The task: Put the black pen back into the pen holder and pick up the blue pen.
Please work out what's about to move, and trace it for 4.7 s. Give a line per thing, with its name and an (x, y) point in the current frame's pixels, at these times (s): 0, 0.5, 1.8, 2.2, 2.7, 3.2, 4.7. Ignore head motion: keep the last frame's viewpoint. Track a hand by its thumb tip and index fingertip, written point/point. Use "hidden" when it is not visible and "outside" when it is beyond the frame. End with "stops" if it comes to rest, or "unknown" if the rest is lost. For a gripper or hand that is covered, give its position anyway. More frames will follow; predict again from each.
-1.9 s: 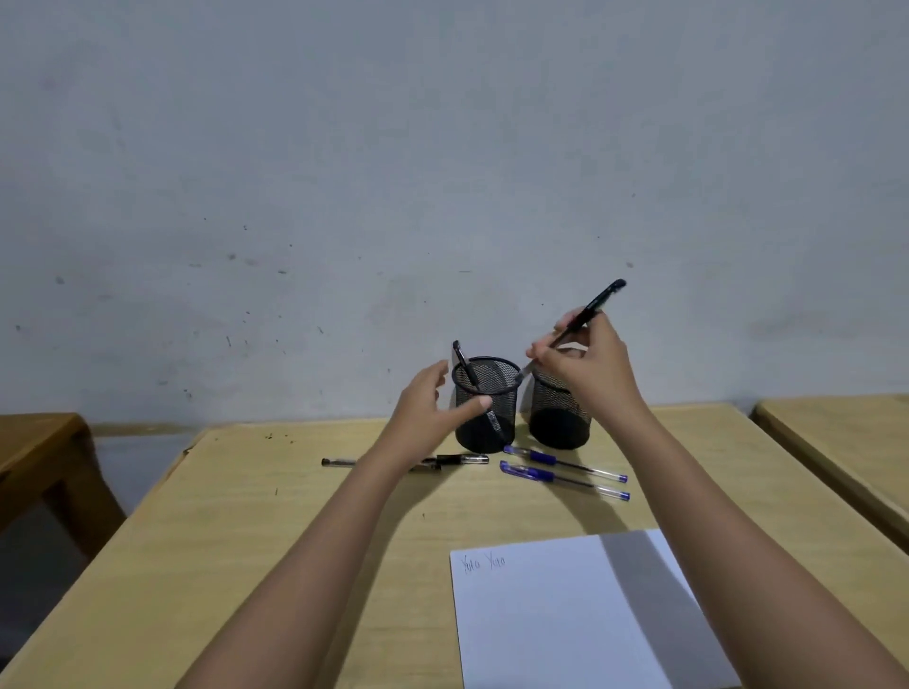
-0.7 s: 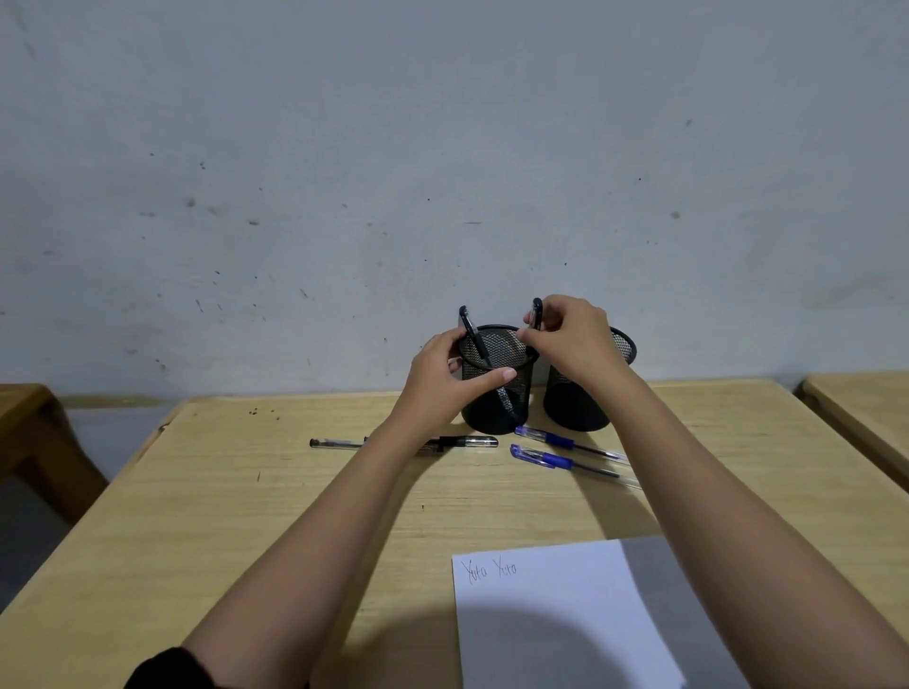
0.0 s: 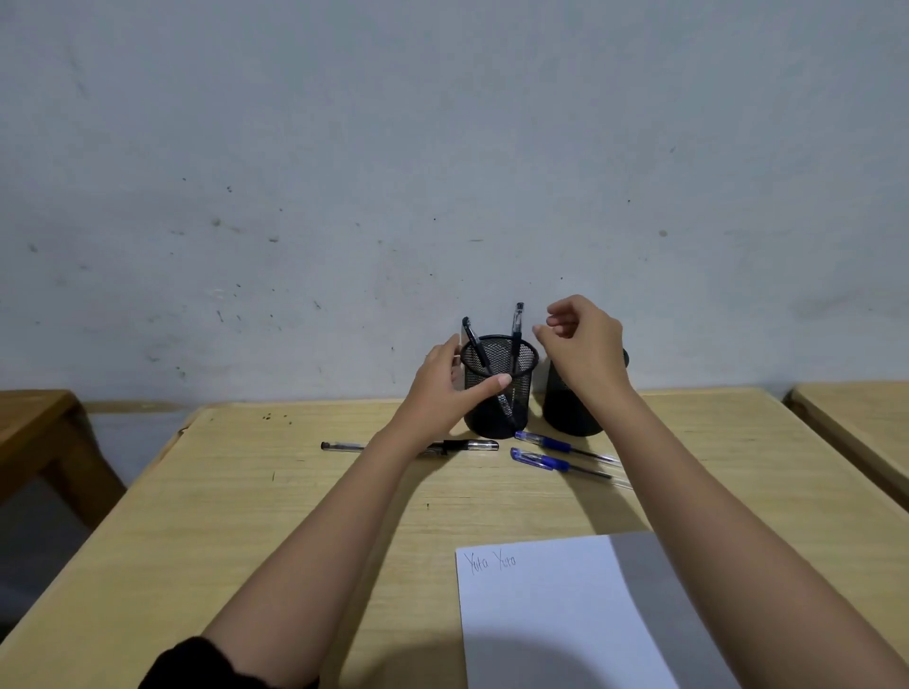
black gel pen: (361, 448) (388, 448) (490, 433) (512, 434) (553, 416) (542, 415) (608, 463)
clear pen cap with black clip: hidden hidden hidden (459, 429) (466, 427) (457, 428) (432, 490)
left hand: (508, 375)/(475, 334) (377, 454)/(377, 426) (482, 422)/(488, 424) (440, 427)/(448, 418) (458, 431)/(467, 417) (448, 433)/(453, 419) (433, 494)/(432, 475)
right hand: (536, 321)/(545, 311) (435, 449)/(430, 438) (500, 437)/(482, 427) (539, 446)/(542, 435) (504, 413)/(509, 417) (496, 414)/(496, 420) (553, 457)/(554, 461)

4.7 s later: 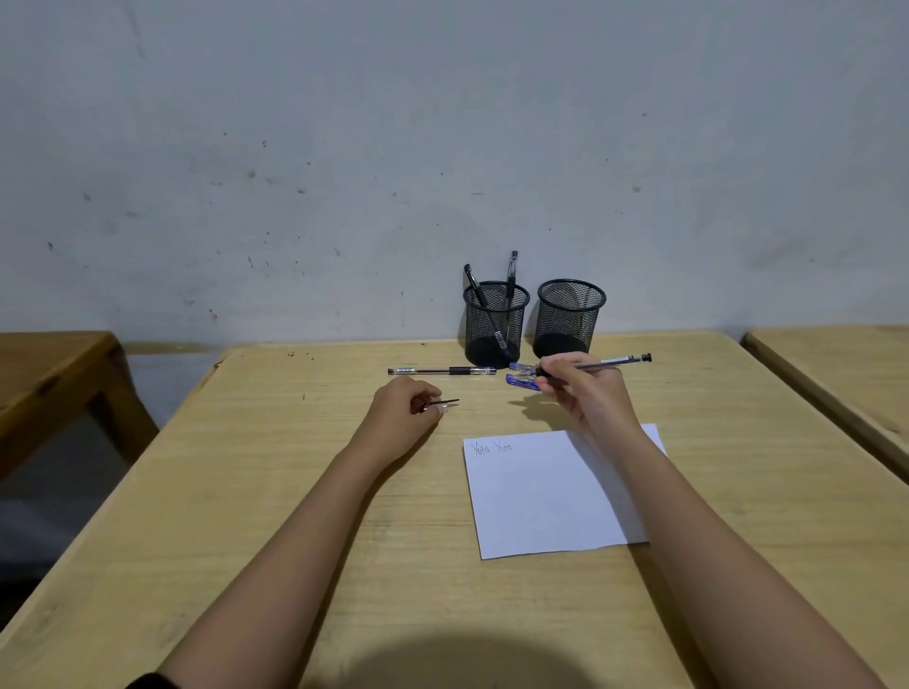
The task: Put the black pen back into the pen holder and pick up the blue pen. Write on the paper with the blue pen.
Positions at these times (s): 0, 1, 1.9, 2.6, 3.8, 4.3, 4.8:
black gel pen: (585, 365) (569, 402) (574, 400) (588, 387) (567, 343) (578, 335) (539, 343)
clear pen cap with black clip: (440, 403) (436, 400) (436, 400) (436, 400) (489, 350) (502, 339) (485, 338)
left hand: (442, 404)/(440, 392) (510, 486)/(503, 433) (510, 486)/(502, 434) (492, 440)/(484, 414) (486, 360)/(491, 342) (498, 348)/(503, 330) (473, 344)/(475, 325)
right hand: (541, 365)/(543, 366) (515, 426)/(538, 422) (520, 426)/(542, 423) (525, 388)/(541, 388) (514, 346)/(519, 344) (527, 337)/(533, 333) (567, 348)/(571, 341)

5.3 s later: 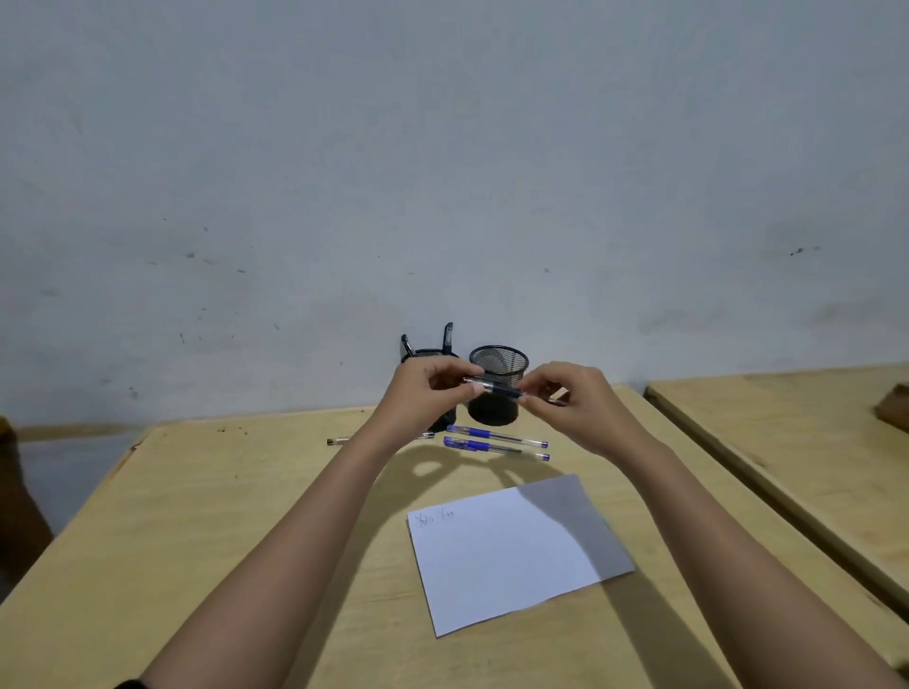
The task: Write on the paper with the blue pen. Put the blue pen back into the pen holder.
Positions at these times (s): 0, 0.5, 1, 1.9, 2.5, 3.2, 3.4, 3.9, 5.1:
black gel pen: (511, 392) outside outside outside hidden hidden hidden hidden hidden
black gel pen: (348, 440) (348, 440) (348, 440) (348, 440) (348, 440) (381, 441) (382, 438) (426, 412) (459, 391)
clear pen cap with black clip: (477, 384) outside outside hidden hidden hidden hidden hidden hidden
clear pen cap with black clip: (421, 435) (421, 435) hidden hidden hidden hidden hidden (436, 363) (396, 406)
left hand: (479, 388)/(481, 373) (818, 556)/(815, 522) (876, 615)/(861, 570) (871, 621)/(843, 581) (517, 415)/(505, 413) (372, 440)/(378, 438) (371, 441)/(377, 439) (411, 414)/(414, 407) (389, 413)/(395, 405)
right hand: (519, 400)/(513, 396) outside outside outside (657, 464)/(652, 453) (412, 433)/(406, 429) (410, 428)/(408, 423) (424, 378)/(428, 374) (426, 395)/(427, 393)

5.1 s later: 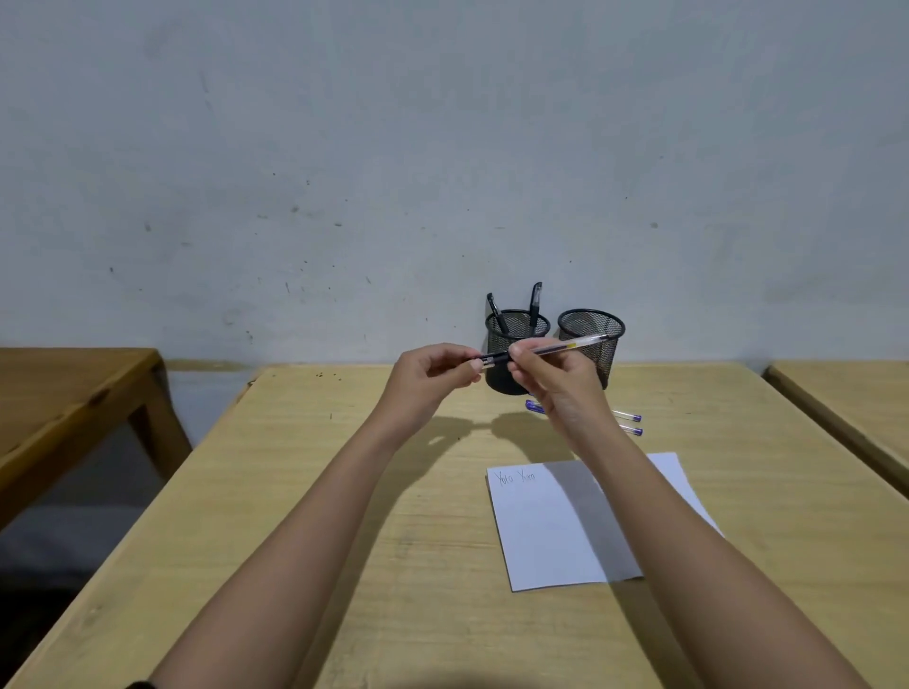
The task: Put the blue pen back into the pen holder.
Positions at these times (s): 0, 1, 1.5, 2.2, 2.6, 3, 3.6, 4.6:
black gel pen: (551, 348) (589, 378) (577, 381) (592, 383) (604, 438) (589, 434) stops
clear pen cap with black clip: (483, 361) (461, 414) stops
left hand: (475, 367)/(481, 359) (459, 416)/(460, 413) (459, 416)/(459, 414) (484, 413)/(482, 403) (533, 512)/(525, 466) stops
right hand: (514, 352)/(516, 349) (545, 376)/(560, 380) (538, 380)/(551, 382) (551, 379)/(561, 380) (533, 443)/(556, 440) (536, 452)/(557, 452) stops

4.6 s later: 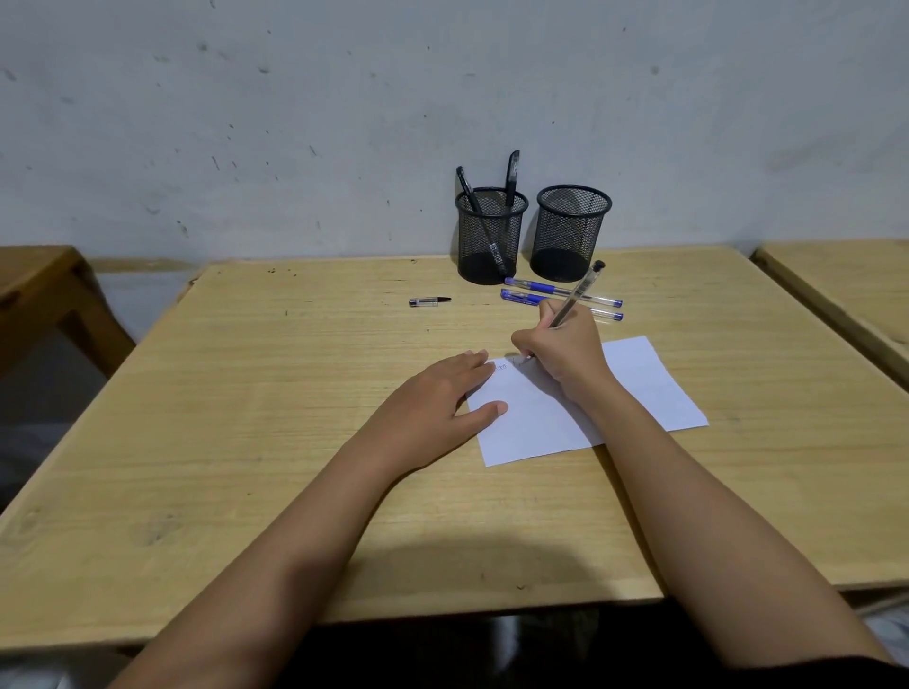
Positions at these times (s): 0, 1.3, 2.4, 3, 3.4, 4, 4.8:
black gel pen: (567, 308) (575, 260) (565, 246) (513, 248) (557, 143) (500, 180) (506, 222)
clear pen cap with black clip: (429, 301) (435, 302) (480, 260) (475, 205) (587, 98) (508, 139) (533, 181)
left hand: (503, 403)/(497, 355) (430, 302)/(431, 300) (479, 272)/(484, 250) (469, 187)/(474, 173) (504, 223)/(469, 193) (498, 226)/(481, 189) (492, 221)/(475, 193)
right hand: (510, 340)/(536, 337) (522, 266)/(529, 263) (501, 254)/(507, 247) (525, 270)/(523, 261) (528, 168)/(536, 153) (491, 183)/(495, 181) (555, 163)/(552, 150)

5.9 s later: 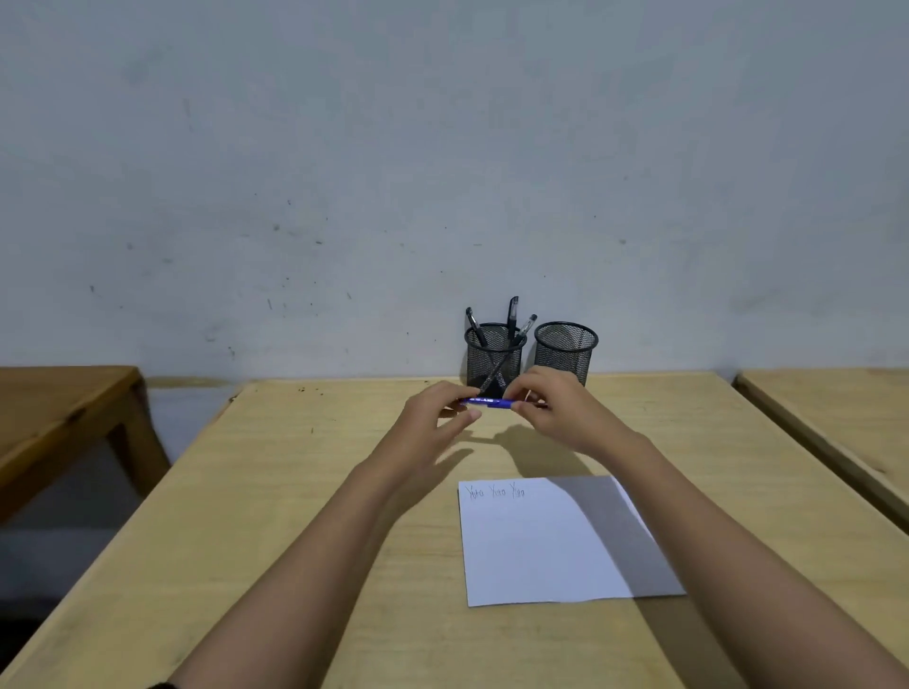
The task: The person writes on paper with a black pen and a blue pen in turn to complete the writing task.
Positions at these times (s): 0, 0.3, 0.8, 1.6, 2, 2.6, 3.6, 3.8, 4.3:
blue gel pen: (516, 405) (501, 391) (518, 378) (596, 408) (595, 411) (597, 445) (569, 439) stops
blue pen cap: (472, 402) (449, 391) (456, 389) (425, 450) (427, 452) (425, 459) stops
left hand: (478, 410)/(482, 394) (438, 394)/(448, 387) (455, 390)/(463, 384) (418, 453)/(420, 442) (418, 455)/(423, 444) (511, 531)/(504, 478) stops
right hand: (514, 402)/(504, 402) (515, 398)/(514, 390) (486, 378)/(482, 380) (544, 405)/(557, 407) (550, 403)/(555, 408) (531, 451)/(560, 452) (523, 473)/(545, 467) (526, 470)/(551, 466) (526, 466)/(549, 463)

